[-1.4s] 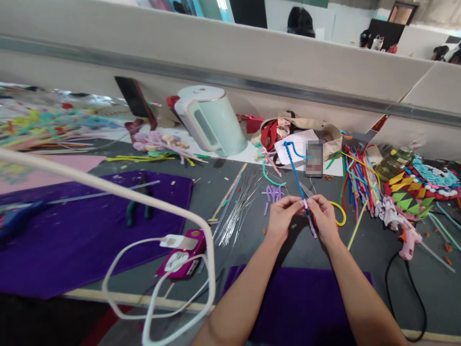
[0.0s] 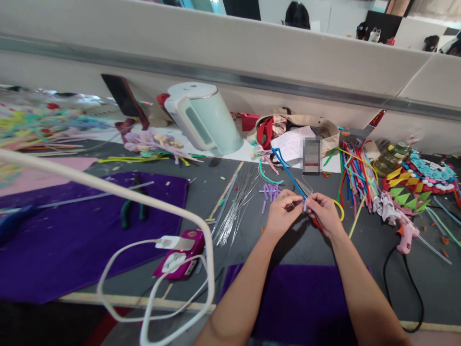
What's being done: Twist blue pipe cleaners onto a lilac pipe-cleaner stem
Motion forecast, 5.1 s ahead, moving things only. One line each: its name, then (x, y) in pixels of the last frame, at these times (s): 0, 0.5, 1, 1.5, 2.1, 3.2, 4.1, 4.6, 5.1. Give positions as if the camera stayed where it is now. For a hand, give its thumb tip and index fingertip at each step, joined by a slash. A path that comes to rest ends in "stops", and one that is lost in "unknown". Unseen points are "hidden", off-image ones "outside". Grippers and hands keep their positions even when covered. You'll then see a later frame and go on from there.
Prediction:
left hand: (305, 205)/(306, 201) (304, 204)/(304, 202) (305, 203)/(305, 202) (306, 203)/(305, 202) (305, 204)/(304, 204) (304, 201)/(303, 207) stops

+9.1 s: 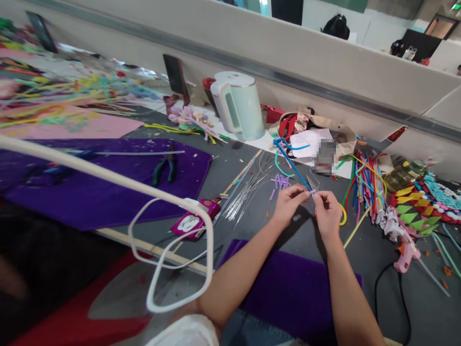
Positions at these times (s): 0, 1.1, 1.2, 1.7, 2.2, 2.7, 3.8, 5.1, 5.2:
blue and lilac pipe-cleaner stem: (307, 186) (316, 192) (318, 191) (321, 193) (312, 188) (316, 190) stops
left hand: (310, 193)/(308, 196) (316, 200)/(315, 197) (315, 200)/(316, 198) (312, 199)/(318, 199) (311, 196)/(311, 192) (314, 199)/(314, 197) (313, 199)/(314, 198) (313, 200)/(310, 196) (314, 201)/(311, 197)

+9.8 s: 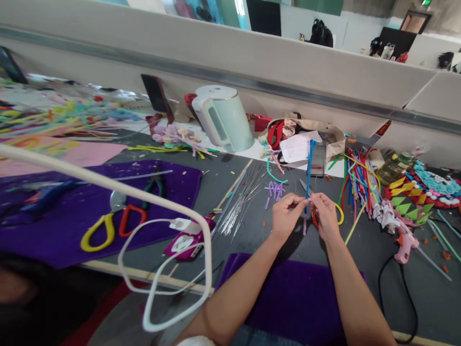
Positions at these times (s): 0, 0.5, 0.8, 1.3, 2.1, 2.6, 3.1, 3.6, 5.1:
blue and lilac pipe-cleaner stem: (308, 193) (304, 197) (304, 203) (304, 194) (306, 199) (308, 194) (304, 204) (303, 195) (303, 194)
left hand: (308, 202)/(306, 204) (306, 200)/(304, 201) (304, 201)/(303, 204) (306, 200)/(304, 200) (308, 202)/(306, 204) (308, 203)/(307, 205) (306, 202)/(303, 204) (304, 198)/(301, 198) (302, 196)/(302, 194)
right hand: (313, 196)/(311, 202) (310, 201)/(310, 200) (310, 201)/(309, 201) (311, 199)/(307, 199) (310, 200)/(310, 200) (312, 197)/(311, 205) (308, 201)/(307, 204) (311, 199)/(307, 202) (305, 204)/(305, 198)

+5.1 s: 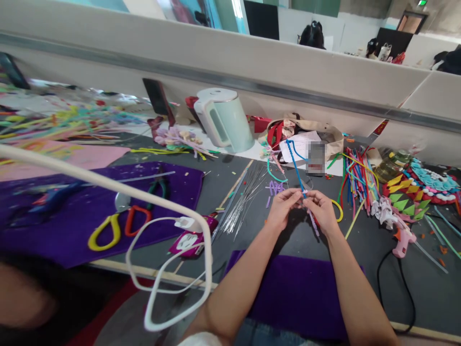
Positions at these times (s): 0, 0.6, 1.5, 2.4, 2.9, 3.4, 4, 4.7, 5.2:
blue and lilac pipe-cleaner stem: (303, 191) (306, 197) (310, 198) (312, 200) (315, 202) (320, 205) (321, 212) (317, 202) (313, 200)
left hand: (302, 193)/(302, 192) (299, 190)/(303, 190) (310, 204)/(308, 203) (312, 207)/(310, 208) (315, 208)/(311, 208) (319, 214)/(315, 215) (322, 219)/(319, 221) (316, 208)/(315, 209) (314, 203)/(313, 204)
right hand: (305, 201)/(305, 196) (309, 199)/(306, 200) (324, 193)/(319, 191) (326, 194)/(324, 196) (342, 190)/(334, 190) (363, 188)/(357, 185) (363, 188)/(359, 196) (365, 185)/(353, 187) (333, 188)/(328, 195)

